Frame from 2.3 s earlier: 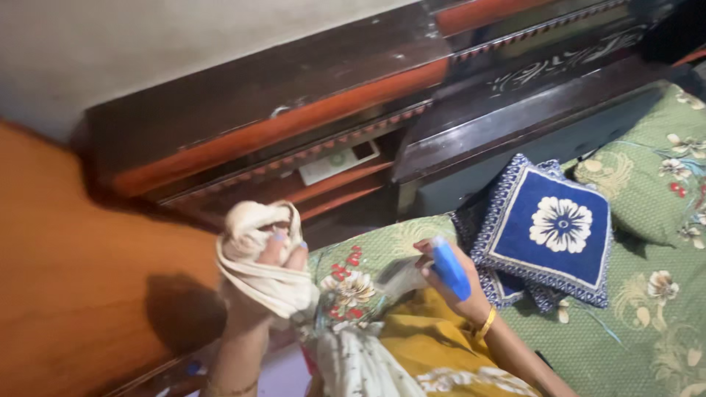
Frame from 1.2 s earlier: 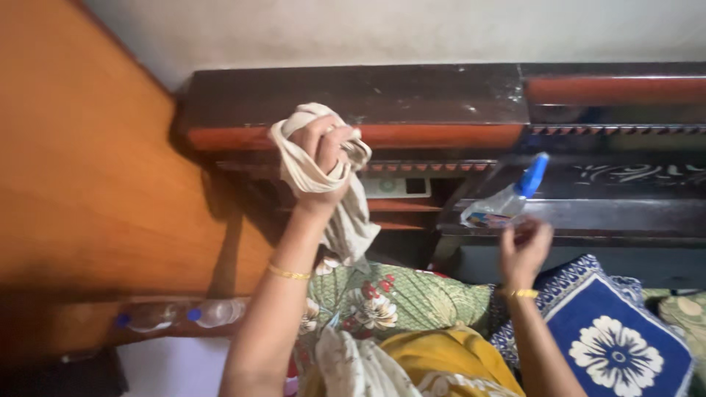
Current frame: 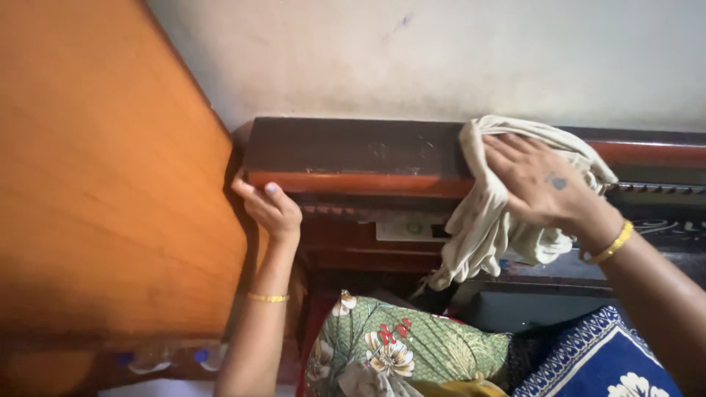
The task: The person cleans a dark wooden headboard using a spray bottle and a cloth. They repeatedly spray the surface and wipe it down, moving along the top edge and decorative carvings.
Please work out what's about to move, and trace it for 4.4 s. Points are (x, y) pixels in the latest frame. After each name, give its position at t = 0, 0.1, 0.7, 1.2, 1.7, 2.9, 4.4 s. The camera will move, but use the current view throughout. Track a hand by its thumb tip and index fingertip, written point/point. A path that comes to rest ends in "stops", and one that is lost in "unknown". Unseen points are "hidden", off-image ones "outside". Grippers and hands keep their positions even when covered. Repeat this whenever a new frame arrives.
cream cleaning cloth: (513, 198) (502, 192) (380, 173) (436, 193) (455, 183) (520, 190) (489, 271)
left hand: (269, 179)/(244, 161) (272, 181)/(247, 164) (302, 184)/(280, 161) (265, 188)/(249, 175) (275, 195)/(262, 172) (272, 199)/(260, 180) (502, 266)/(489, 233)
right hand: (494, 184)/(482, 131) (466, 187)/(454, 133) (251, 190)/(240, 144) (457, 187)/(465, 133) (408, 163)/(409, 136) (473, 167)/(482, 143) (537, 310)/(532, 283)

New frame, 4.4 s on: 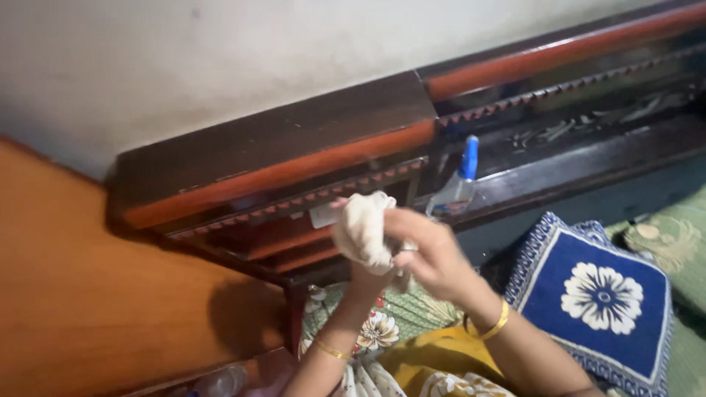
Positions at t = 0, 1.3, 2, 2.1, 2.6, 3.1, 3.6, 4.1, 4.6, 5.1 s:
cream cleaning cloth: (364, 232) (285, 182) (190, 258) (188, 252) (217, 178) (205, 204) (315, 139) (233, 182) (151, 235) (159, 216)
clear spray bottle with blue nozzle: (457, 184) (468, 226) (344, 297) (374, 276) (501, 213) (448, 185) (430, 183) (417, 200) stops
white remote control: (323, 215) (323, 215) (323, 215) (323, 215) (323, 215) (323, 215) (323, 215) (323, 215) (332, 213) (365, 265)
left hand: (389, 221)/(371, 194) (298, 198)/(265, 172) (174, 259)/(134, 254) (172, 256)/(131, 250) (165, 145)/(137, 131) (271, 140)/(263, 117) (416, 104)/(429, 89) (301, 147)/(311, 125) (125, 184)/(111, 176) (231, 176)/(222, 151)
right hand: (391, 254)/(389, 231) (475, 206)/(463, 178) (352, 276)/(340, 266) (381, 252)/(368, 231) (503, 176)/(508, 171) (452, 162)/(463, 158) (423, 182)/(440, 164) (414, 257)/(415, 240) (355, 236)/(357, 209) (395, 281)/(390, 241)

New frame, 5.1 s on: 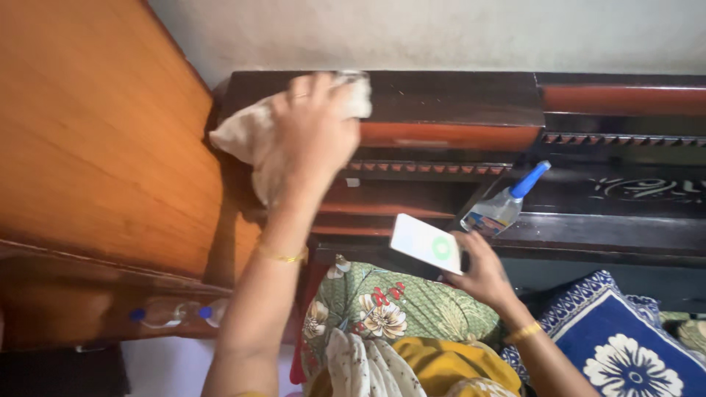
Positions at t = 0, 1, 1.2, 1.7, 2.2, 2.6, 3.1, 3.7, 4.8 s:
cream cleaning cloth: (270, 132) (336, 206) (346, 223) (473, 192) (375, 170) (369, 178) (441, 166) (367, 186) (443, 217)
white remote control: (430, 245) (438, 72) (414, 71) (437, 83) stops
left hand: (344, 117)/(345, 90) (351, 191)/(350, 171) (346, 200)/(344, 181) (307, 127)/(310, 101) (250, 122)/(253, 97) (246, 122)/(250, 102) (243, 126)/(249, 104) (240, 123)/(248, 102) (245, 126)/(251, 103)
right hand: (446, 272)/(454, 232) (447, 118)/(464, 63) (426, 104)/(443, 64) (500, 178)/(523, 155) (319, 169)/(301, 151) (360, 168)/(346, 158) (400, 150)/(413, 150) (355, 174)/(354, 160) (445, 212)/(447, 199)

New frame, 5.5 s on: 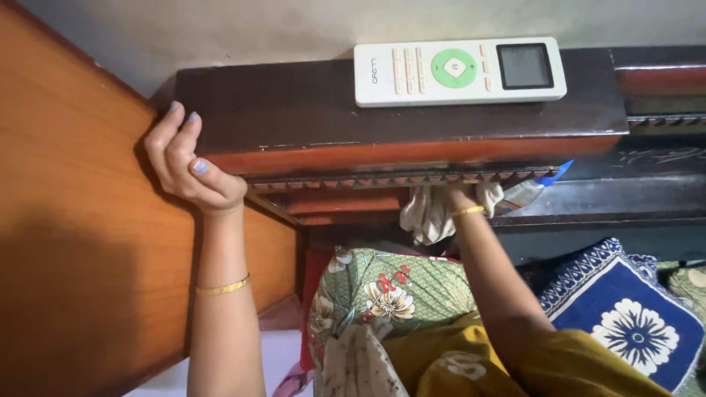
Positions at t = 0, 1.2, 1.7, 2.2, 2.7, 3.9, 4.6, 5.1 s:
cream cleaning cloth: (436, 212) (428, 215) (427, 216) (359, 213) (324, 224) (436, 221) (359, 225) (374, 214)
maroon book with white spine: hidden (337, 186) (348, 200) (322, 310) (305, 303) (335, 199) (329, 201) (325, 202)
left hand: (192, 155)/(194, 116) (328, 176)/(276, 175) (330, 195)/(312, 185) (306, 340)/(298, 332) (293, 334)/(285, 323) (298, 195)/(297, 188) (290, 195)/(276, 185) (345, 246)/(334, 233)
right hand: (438, 154)/(440, 155) (431, 200)/(437, 180) (428, 202)/(424, 193) (310, 210)/(305, 189) (298, 248)/(273, 222) (436, 222)/(430, 197) (315, 241)/(306, 219) (392, 202)/(397, 200)

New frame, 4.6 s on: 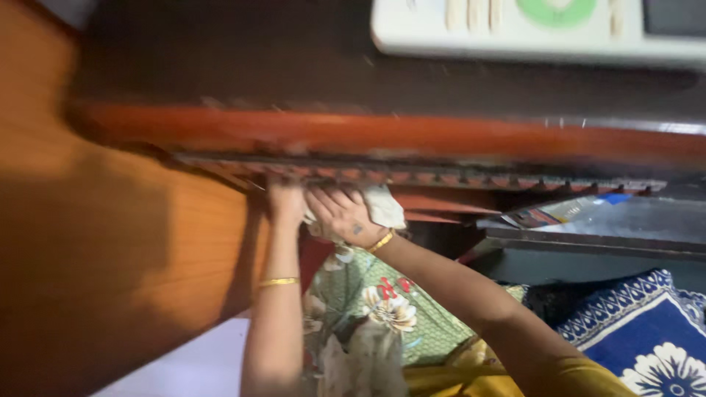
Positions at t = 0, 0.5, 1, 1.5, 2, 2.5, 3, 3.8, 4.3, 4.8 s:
cream cleaning cloth: (370, 210) (390, 206) (409, 212) (353, 193) (358, 193) (378, 218) (411, 218) (374, 221) (391, 229) (324, 227)
left hand: (294, 167)/(281, 155) (351, 237)/(339, 220) (339, 270)/(328, 261) (342, 266)/(332, 245) (344, 264)/(335, 244) (345, 265)/(338, 243) (346, 264)/(337, 242) (347, 247)/(332, 236) (335, 262)/(324, 270) (325, 260)/(320, 261)
right hand: (313, 222)/(305, 192) (413, 195)/(418, 193) (393, 210)/(394, 193) (306, 204)/(306, 179) (317, 211)/(309, 187) (364, 219)/(360, 202) (386, 234)/(389, 219) (350, 223)/(363, 213) (352, 249)/(356, 227) (309, 255)/(303, 232)

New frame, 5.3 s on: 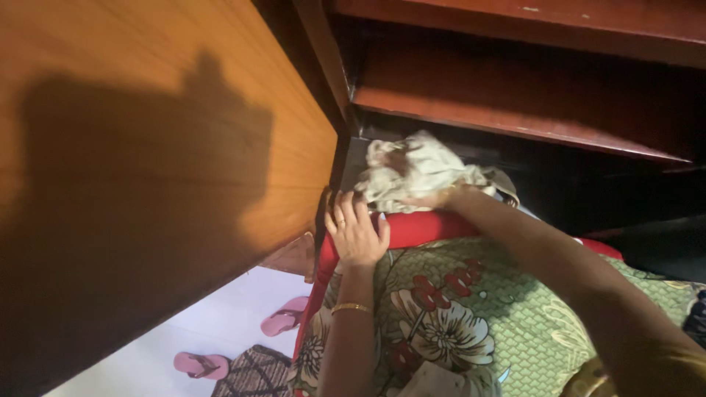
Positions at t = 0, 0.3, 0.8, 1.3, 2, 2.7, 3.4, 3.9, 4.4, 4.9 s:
cream cleaning cloth: (419, 173) (501, 178) (494, 184) (408, 163) (487, 179) (408, 168) (493, 191) outside outside outside
left hand: (381, 217)/(361, 196) (381, 215)/(362, 194) (387, 217)/(368, 195) (386, 217)/(367, 195) (384, 214)/(366, 192) (385, 217)/(366, 192) (384, 228)/(376, 214) (487, 286)/(487, 270) outside unknown
right hand: (398, 199)/(383, 160) (480, 196)/(487, 166) (451, 151)/(474, 151) (392, 169)/(400, 144) (474, 191)/(486, 155) (377, 181)/(371, 140) (485, 207)/(501, 208) outside outside outside

